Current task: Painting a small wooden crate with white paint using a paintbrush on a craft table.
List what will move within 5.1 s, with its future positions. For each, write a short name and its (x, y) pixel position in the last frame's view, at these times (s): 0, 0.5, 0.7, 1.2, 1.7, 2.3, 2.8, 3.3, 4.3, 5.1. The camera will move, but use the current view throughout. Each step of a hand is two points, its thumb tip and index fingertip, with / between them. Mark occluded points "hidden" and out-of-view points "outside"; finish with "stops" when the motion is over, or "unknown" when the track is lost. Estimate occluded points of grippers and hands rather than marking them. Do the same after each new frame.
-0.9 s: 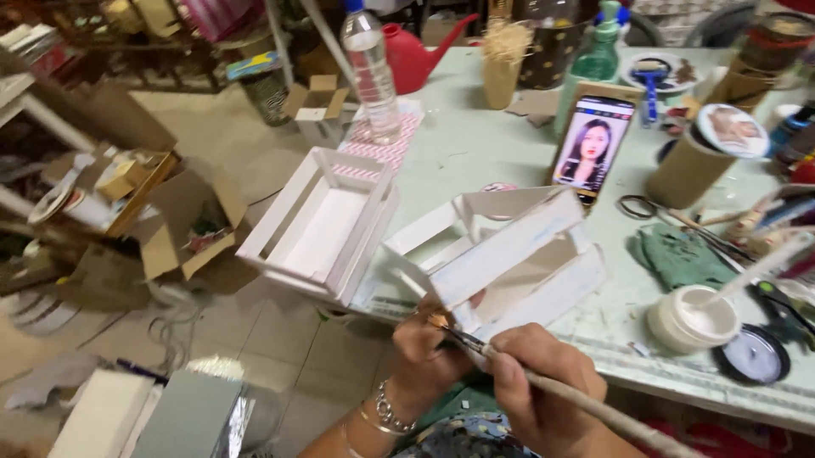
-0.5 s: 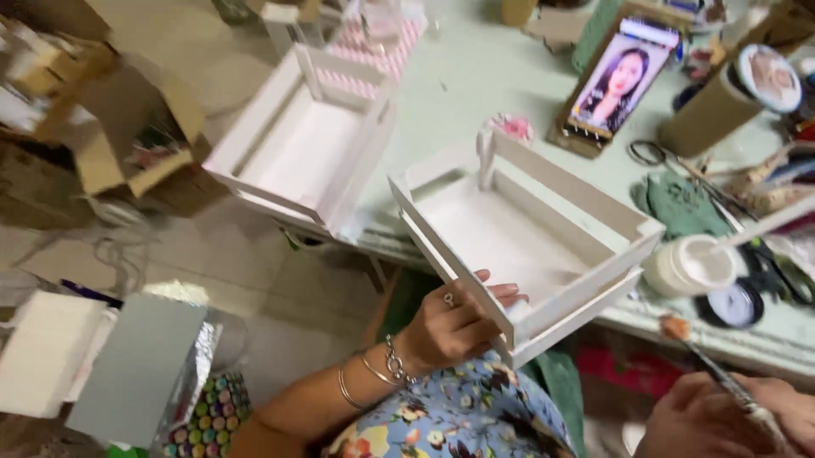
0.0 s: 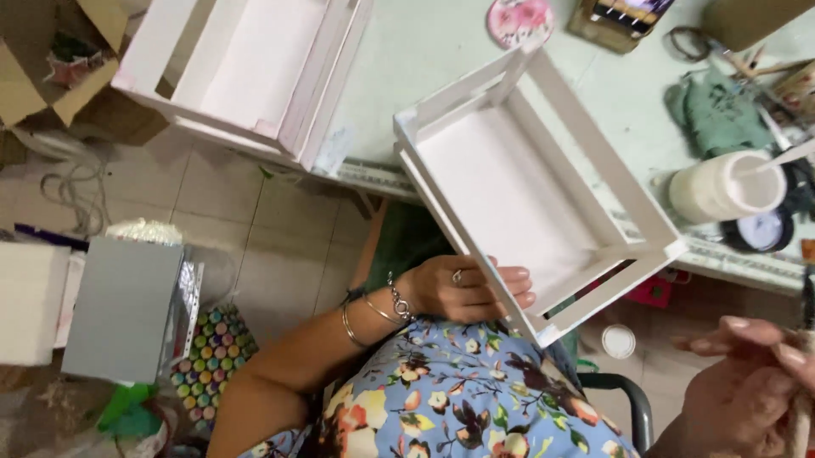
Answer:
white slatted wooden crate with blue smudges: (532, 197) (523, 197) (523, 197) (530, 198) (502, 192) (491, 165) (475, 186) (476, 199) (504, 170) (505, 176)
paintbrush with orange bristles: (806, 369) (782, 300) (777, 274) (791, 341) (805, 413) (725, 351) outside (742, 327) (515, 306) (432, 301)
left hand: (517, 299)/(531, 298) (439, 269)/(419, 240) (427, 247)/(442, 227) (451, 235)/(455, 237) (464, 285)/(466, 271) (477, 241)/(475, 204) (454, 272)/(459, 238) (407, 298)/(420, 278) (428, 268)/(423, 221) (375, 239)/(399, 215)
right hand: (790, 388)/(784, 348) (788, 402)/(762, 341) (784, 408)/(761, 345) (795, 419)/(745, 370) (793, 420)/outside (718, 354)/(743, 339) (762, 291)/(766, 292) (708, 287)/(700, 293) (510, 309)/(508, 310) (436, 313)/(452, 322)

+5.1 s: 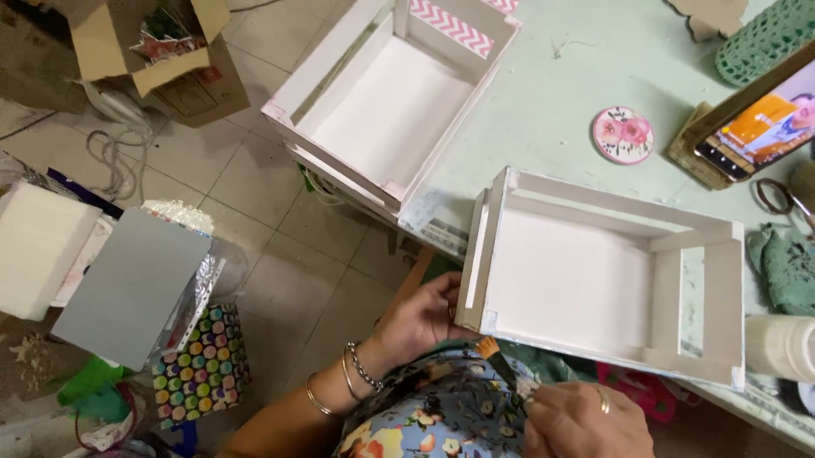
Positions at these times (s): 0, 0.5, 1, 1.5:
white slatted wooden crate with blue smudges: (604, 277) (606, 273) (620, 280) (704, 253)
paintbrush with orange bristles: (520, 392) (526, 400) (640, 430) hidden
left hand: (450, 299)/(476, 280) (461, 283)/(494, 277) (488, 289)/(502, 276) (581, 321)/(575, 268)
right hand: (528, 408)/(535, 419) (506, 425)/(526, 414) (645, 454)/outside unknown

